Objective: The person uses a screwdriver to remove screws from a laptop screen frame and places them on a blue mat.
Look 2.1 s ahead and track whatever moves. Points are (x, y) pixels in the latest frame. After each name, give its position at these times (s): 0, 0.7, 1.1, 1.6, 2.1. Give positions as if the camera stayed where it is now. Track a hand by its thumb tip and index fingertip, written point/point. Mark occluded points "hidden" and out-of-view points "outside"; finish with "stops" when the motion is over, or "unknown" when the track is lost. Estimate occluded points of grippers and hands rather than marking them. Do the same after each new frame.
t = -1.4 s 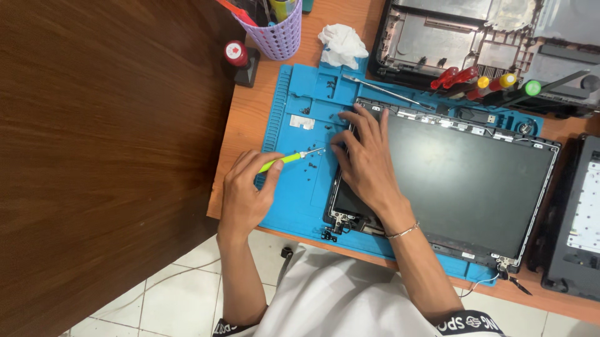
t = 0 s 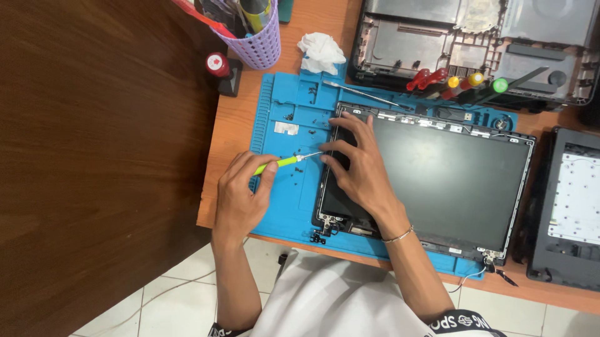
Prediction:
lime green screwdriver: (286, 161) (289, 164) (299, 167) (321, 166) (383, 174)
left hand: (274, 164)/(273, 160) (278, 167)/(276, 162) (287, 169)/(286, 166) (312, 170)/(312, 162) (376, 177)/(377, 170)
right hand: (323, 160)/(321, 150) (327, 163)/(331, 157) (335, 168)/(338, 162) (351, 172)/(354, 165) (396, 183)/(400, 176)

